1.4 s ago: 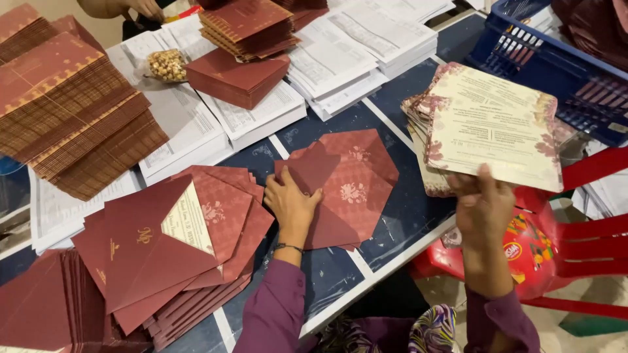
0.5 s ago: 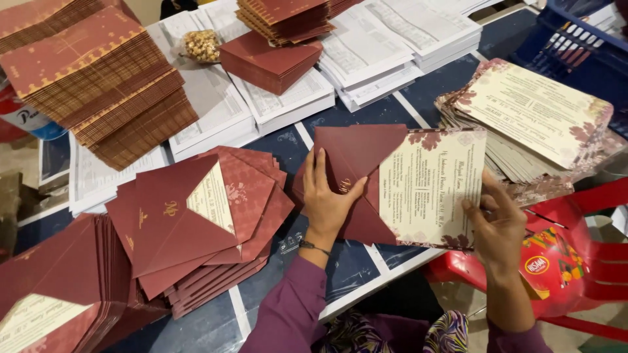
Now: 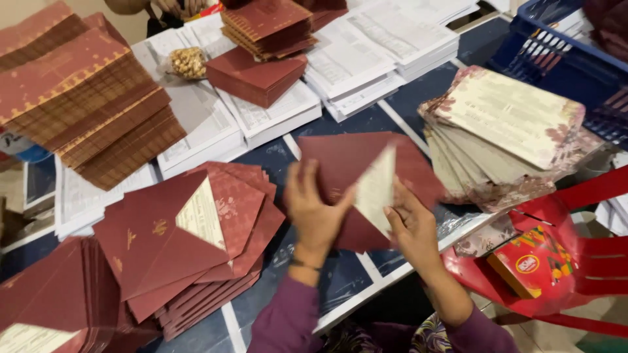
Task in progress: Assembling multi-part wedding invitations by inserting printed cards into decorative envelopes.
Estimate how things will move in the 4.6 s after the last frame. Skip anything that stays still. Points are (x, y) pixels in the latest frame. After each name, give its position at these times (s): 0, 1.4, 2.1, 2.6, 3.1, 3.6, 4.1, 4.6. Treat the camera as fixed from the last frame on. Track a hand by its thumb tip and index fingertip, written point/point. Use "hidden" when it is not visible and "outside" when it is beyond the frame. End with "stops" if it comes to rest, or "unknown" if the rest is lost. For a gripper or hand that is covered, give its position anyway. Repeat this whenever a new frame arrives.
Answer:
cream floral invitation card: (375, 191) (232, 197) (232, 197) (232, 197) (232, 197) (232, 197) hidden hidden
maroon envelope: (363, 191) (211, 210) (211, 210) (211, 210) (211, 210) (211, 210) (211, 210) hidden
cream floral invitation card: (510, 116) (525, 136) (527, 148) (543, 142) (439, 195) (409, 197) (305, 176) (230, 199)
maroon envelope: hidden (361, 189) (389, 209) (369, 215) (351, 209) (354, 198) (298, 181) (207, 217)
maroon envelope: hidden hidden hidden hidden hidden hidden (365, 222) (358, 209)
left hand: (355, 191)/(314, 162) (357, 187)/(306, 157) (382, 196)/(324, 169) (358, 205)/(305, 170) (353, 197)/(305, 173) (359, 189)/(307, 162) (279, 177)/(231, 167) (354, 192)/(298, 177)
right hand: (384, 209)/(394, 178) (524, 178)/(512, 189) (534, 191)/(545, 193) (537, 191)/(557, 202) (458, 223)/(483, 197) (439, 224)/(451, 192) (486, 153)/(486, 149) (462, 116)/(480, 86)

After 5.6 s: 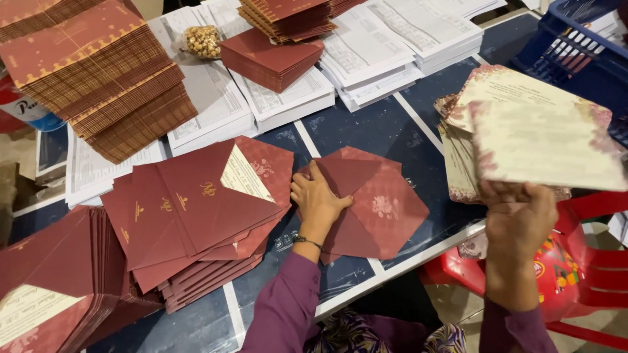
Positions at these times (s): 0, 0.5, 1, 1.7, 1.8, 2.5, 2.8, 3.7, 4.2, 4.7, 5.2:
cream floral invitation card: (549, 144) (533, 135) (456, 167) (373, 184) (329, 161) (242, 177) stops
maroon envelope: (363, 206) (365, 191) (359, 185) (367, 184) (319, 169) (223, 188) stops
cream floral invitation card: (525, 88) (525, 88) (525, 88) (525, 88) (525, 88) (539, 128) (550, 131) (563, 137) outside (419, 185) (372, 197)
maroon envelope: hidden hidden hidden hidden (353, 230) (354, 199) (368, 202) (354, 206) (351, 190) (343, 180) (376, 189)
left hand: (355, 199)/(311, 161) (353, 186)/(307, 154) (354, 178)/(302, 150) (350, 183)/(295, 149) (306, 168)/(248, 147) (351, 199)/(314, 171) (355, 202)/(331, 164) (345, 197)/(310, 158) (343, 183)/(296, 156) (340, 174)/(290, 152) (361, 196)/(314, 158)
right hand: (521, 181)/(518, 184) (529, 160)/(522, 160) (485, 208)/(509, 183) (397, 206)/(401, 188) (430, 177)/(433, 172) (540, 180)/(531, 158) (587, 185)/(581, 158) (579, 173)/(587, 185) (617, 162)/outside (453, 200)/(476, 169) (379, 209)/(399, 179)

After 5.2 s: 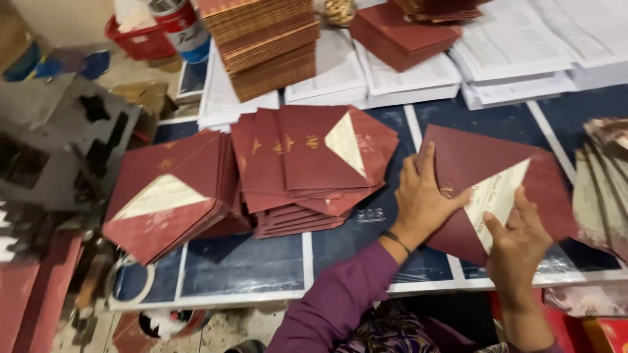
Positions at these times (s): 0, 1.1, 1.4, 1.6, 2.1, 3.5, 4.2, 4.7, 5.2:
cream floral invitation card: (496, 198) (342, 160) (349, 158) (351, 156) (353, 151) (379, 158) hidden hidden hidden
maroon envelope: (491, 194) (332, 161) (339, 162) (340, 161) (342, 157) (363, 168) hidden hidden hidden
stack of filled maroon envelopes: (309, 167) (319, 170) (323, 168) (324, 167) (324, 166) (350, 173) (448, 116) (435, 186) (424, 179)
left hand: (472, 196)/(432, 144) (296, 147)/(278, 126) (294, 147)/(276, 129) (295, 146)/(280, 127) (298, 155)/(293, 144) (321, 142)/(308, 125) (390, 151)/(351, 91) (375, 212)/(346, 135) (377, 212)/(349, 148)
right hand: (487, 215)/(520, 191) (334, 231)/(340, 230) (346, 210)/(347, 220) (349, 206)/(349, 215) (343, 197)/(352, 214) (359, 207)/(375, 202) unknown

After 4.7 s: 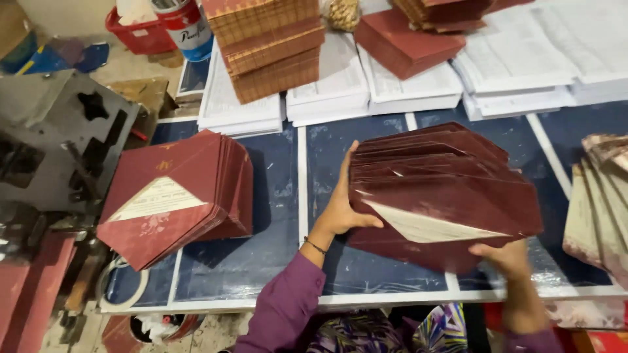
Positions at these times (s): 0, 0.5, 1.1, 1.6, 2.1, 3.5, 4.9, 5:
stack of filled maroon envelopes: (442, 196) (430, 189) (421, 213) (416, 207) (410, 226) (413, 228) (165, 175) (101, 159)
left hand: (382, 221)/(354, 142) (382, 219)/(355, 154) (361, 237)/(341, 152) (373, 234)/(341, 157) (374, 242)/(341, 167) (356, 253)/(332, 194) (82, 201)/(120, 171) (26, 177)/(82, 164)
right hand: (482, 251)/(493, 225) (458, 239)/(474, 199) (467, 258)/(507, 176) (499, 261)/(510, 172) (441, 244)/(449, 139) (447, 267)/(461, 238) (265, 185)/(269, 164) (210, 158)/(231, 156)

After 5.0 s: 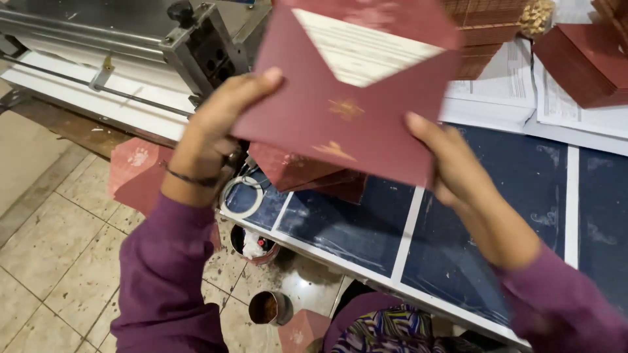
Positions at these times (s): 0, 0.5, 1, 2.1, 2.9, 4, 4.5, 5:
stack of filled maroon envelopes: (351, 83) (314, 112) (315, 115) stops
left hand: (291, 79)/(295, 86) (283, 98)/(274, 114) (268, 104)/(262, 124) (289, 70)/(278, 48) (359, 143)/(340, 101) (483, 40)/(465, 18) (491, 250)/(489, 214) (492, 258)/(489, 218)
right hand: (403, 117)/(399, 124) (358, 114)/(390, 82) (334, 198)/(336, 135) (536, 270)/(547, 251) stops

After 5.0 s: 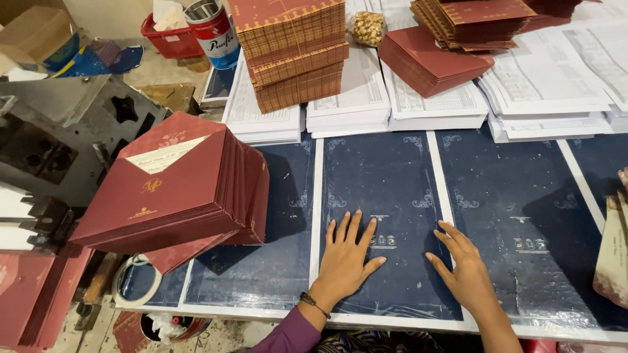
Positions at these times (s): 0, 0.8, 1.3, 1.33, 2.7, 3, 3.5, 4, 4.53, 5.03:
stack of filled maroon envelopes: (162, 184) (161, 182) (160, 181) (160, 181) (165, 176) (163, 180) (161, 182) (163, 182) (160, 185) (185, 162)
left hand: (385, 257)/(375, 220) (226, 238)/(184, 197) (210, 227)/(169, 197) (207, 223)/(157, 193) (230, 224)/(176, 188) (231, 228)/(187, 190) (218, 193)/(189, 191) (219, 181)/(193, 183) (194, 194)/(185, 201) (282, 233)/(283, 214)

